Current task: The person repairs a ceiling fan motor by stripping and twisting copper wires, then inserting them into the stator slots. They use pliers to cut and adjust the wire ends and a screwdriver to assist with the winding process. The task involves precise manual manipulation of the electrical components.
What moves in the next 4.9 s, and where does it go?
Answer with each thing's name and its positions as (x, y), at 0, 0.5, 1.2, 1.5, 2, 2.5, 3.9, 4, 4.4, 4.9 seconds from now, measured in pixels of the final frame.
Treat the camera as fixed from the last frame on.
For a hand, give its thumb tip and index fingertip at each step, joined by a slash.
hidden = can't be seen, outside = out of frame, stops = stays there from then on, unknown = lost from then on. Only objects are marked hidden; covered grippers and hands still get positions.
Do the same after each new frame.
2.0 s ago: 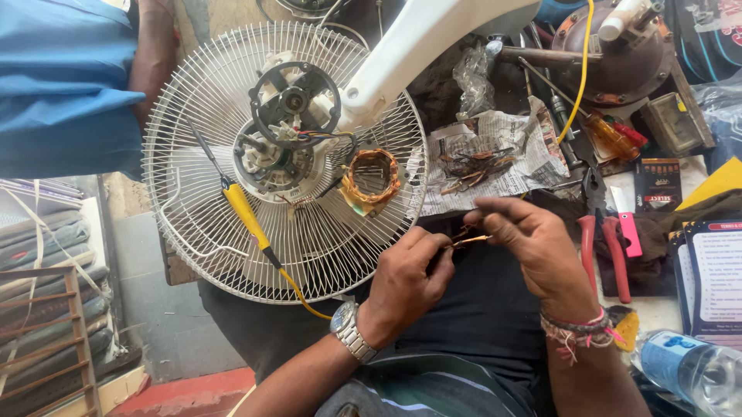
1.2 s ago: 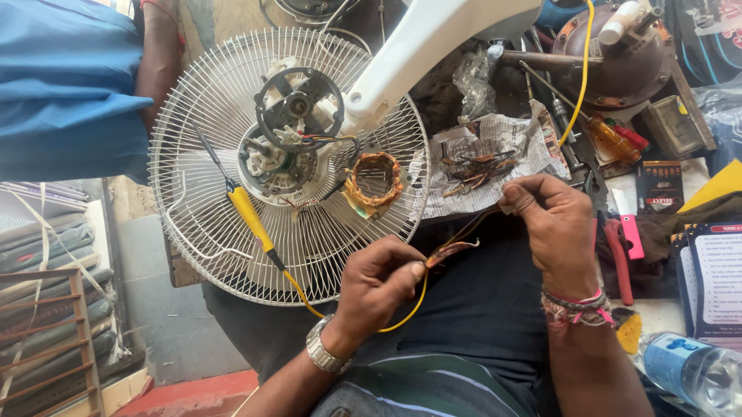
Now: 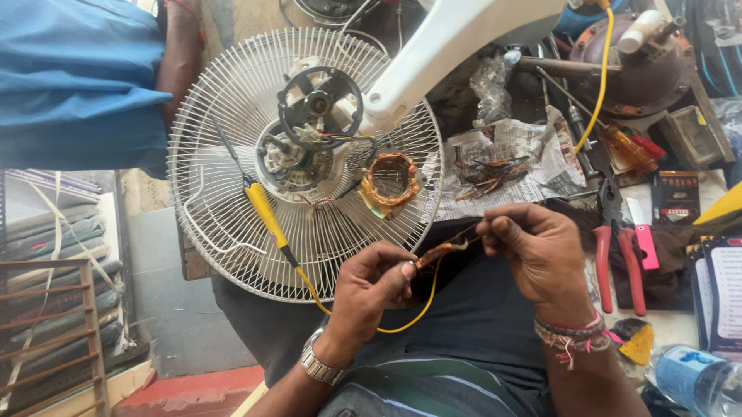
small bundle of copper wire: (438, 251) (432, 290) (444, 319) (453, 341) hidden hidden hidden hidden hidden hidden
pink-handled knife: (645, 240) (645, 240) (645, 240) (645, 240) (645, 240) (645, 240) (575, 258) (514, 272) (463, 264) (464, 296)
left hand: (409, 268)/(413, 265) (397, 282)/(406, 283) (446, 303)/(453, 297) (464, 331)/(469, 320) (532, 270)/(534, 234) (471, 285)/(475, 248) (408, 258)/(416, 264) (411, 260)/(419, 265) (413, 261)/(421, 264) (422, 266)/(428, 270)
right hand: (501, 220)/(491, 211) (499, 256)/(488, 265) (490, 305)/(482, 306) (520, 288)/(508, 296) (544, 261)/(545, 256) (471, 272)/(467, 263) (582, 238)/(579, 228) (515, 254)/(510, 240) (478, 278)/(479, 273) (458, 278)/(449, 254)

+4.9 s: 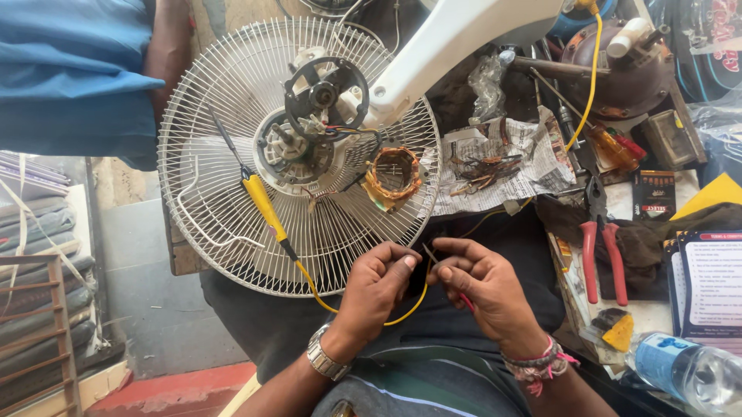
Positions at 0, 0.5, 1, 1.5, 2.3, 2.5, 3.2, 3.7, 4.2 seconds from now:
small bundle of copper wire: hidden (418, 253) (423, 265) (428, 269) (435, 278) (432, 284) (440, 301) (424, 256) (428, 265)
pink-handled knife: (454, 286) (452, 285) (487, 285) (465, 282) (458, 271) (450, 268) hidden hidden hidden
left hand: (412, 259)/(418, 263) (412, 261)/(418, 259) (412, 266)/(417, 270) (418, 270)/(423, 276) (424, 275)/(427, 280) (427, 280)/(423, 285) (429, 297)/(428, 305) (411, 271)/(410, 269) (420, 286)/(422, 267)
right hand: (448, 269)/(438, 246) (442, 263)/(431, 252) (476, 259)/(463, 237) (452, 267)/(439, 258) (438, 284)/(453, 272) (435, 287)/(452, 282) (445, 332)/(471, 284) (461, 261)/(477, 262) (442, 260)/(447, 288)

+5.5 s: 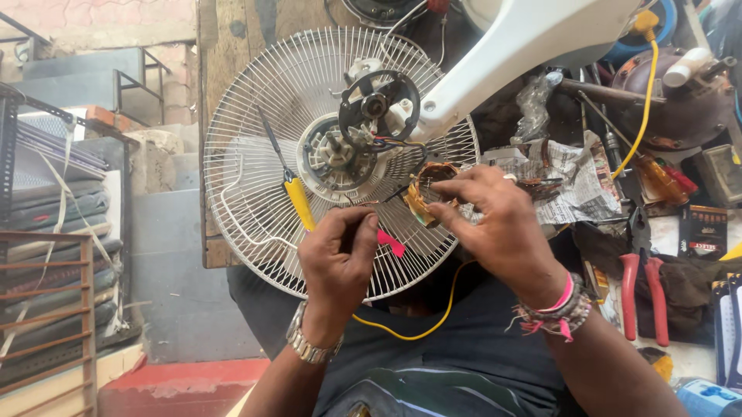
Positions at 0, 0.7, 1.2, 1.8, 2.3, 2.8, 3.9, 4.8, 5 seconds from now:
small bundle of copper wire: (376, 218) hidden hidden (376, 203) (368, 206) (364, 206) hidden (311, 283) (306, 311)
left hand: (373, 216)/(371, 210) (405, 209)/(399, 194) (387, 209)/(382, 190) (371, 217)/(368, 200) (363, 222)/(358, 202) (360, 222)/(357, 203) (401, 210)/(394, 201) (302, 264)/(311, 256) (303, 262)/(314, 253)
right hand: (435, 208)/(439, 185) (428, 194)/(434, 187) (426, 194)/(432, 185) (424, 201)/(439, 170) (418, 191)/(433, 163) (423, 188)/(437, 163) (441, 196)/(441, 183) (364, 260)/(354, 232) (384, 288)/(370, 263)

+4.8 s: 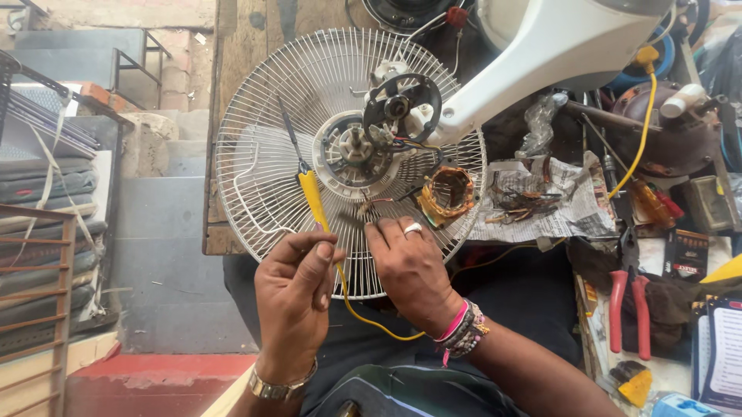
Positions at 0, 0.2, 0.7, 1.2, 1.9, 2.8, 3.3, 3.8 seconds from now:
small bundle of copper wire: (330, 264) (329, 290) (412, 242) (438, 219) (441, 218) (444, 224) (446, 223) (469, 244)
copper-wound motor stator: (448, 193) (448, 193) (450, 192) (458, 184) (457, 182) (462, 183) (464, 186) (477, 190)
left hand: (324, 245)/(332, 238) (329, 242)/(339, 234) (417, 187)/(427, 182) (436, 169)/(441, 164) (436, 171)/(439, 167) (444, 177)/(445, 174) (443, 176)/(446, 173) (463, 185)/(466, 181)
right hand: (380, 248)/(371, 220) (397, 277)/(385, 251) (497, 160)/(485, 146) (467, 152)/(452, 154) (467, 157)/(445, 163) (467, 161)/(451, 162) (477, 164)/(449, 167) (493, 174)/(470, 169)

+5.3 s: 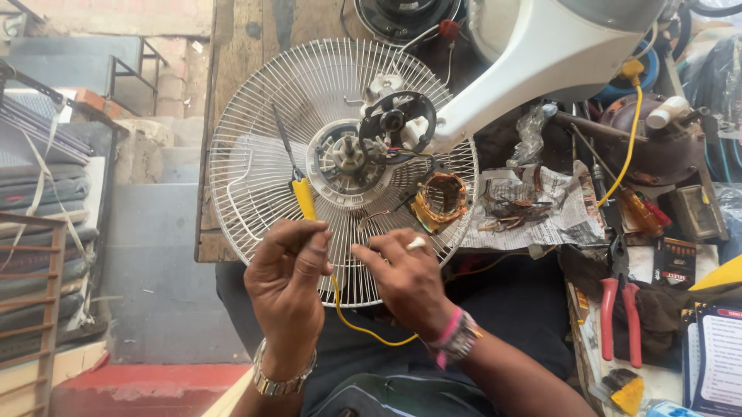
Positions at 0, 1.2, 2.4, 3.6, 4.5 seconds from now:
small bundle of copper wire: (328, 257) hidden hidden (412, 257) hidden
left hand: (320, 239)/(318, 227) (389, 201)/(385, 195) (409, 207)/(405, 197) (407, 264)/(404, 252) (401, 189)/(395, 179)
right hand: (376, 262)/(358, 244) (399, 292)/(407, 278) (445, 218)/(451, 208) (420, 264)/(420, 246) (427, 196)/(433, 172)

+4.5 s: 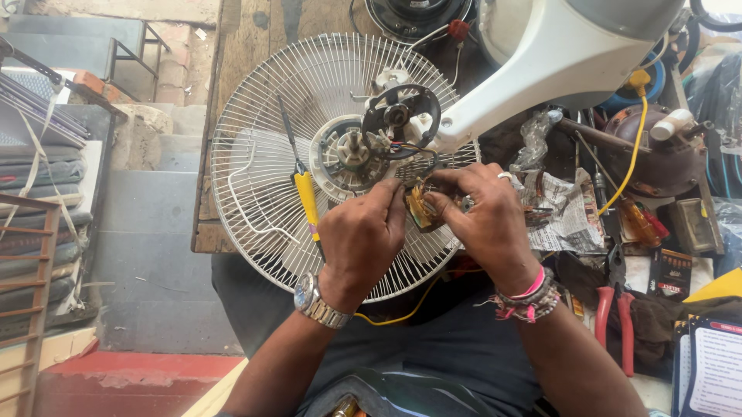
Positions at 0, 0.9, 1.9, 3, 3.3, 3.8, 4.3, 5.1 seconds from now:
copper-wound motor stator: (429, 205) (433, 195) stops
left hand: (403, 191)/(397, 180) (415, 200)/(410, 186) (414, 201)/(409, 189) (414, 202)/(410, 189) (414, 202)/(410, 190) (413, 202)/(410, 190) (414, 201)/(410, 191) (411, 202)/(404, 186)
right hand: (429, 198)/(436, 174) (443, 194)/(445, 178) (450, 187)/(454, 165) (450, 196)/(433, 174) (435, 200)/(436, 186) (447, 192)/(437, 171) (438, 193)/(456, 196) (443, 198)/(443, 180)

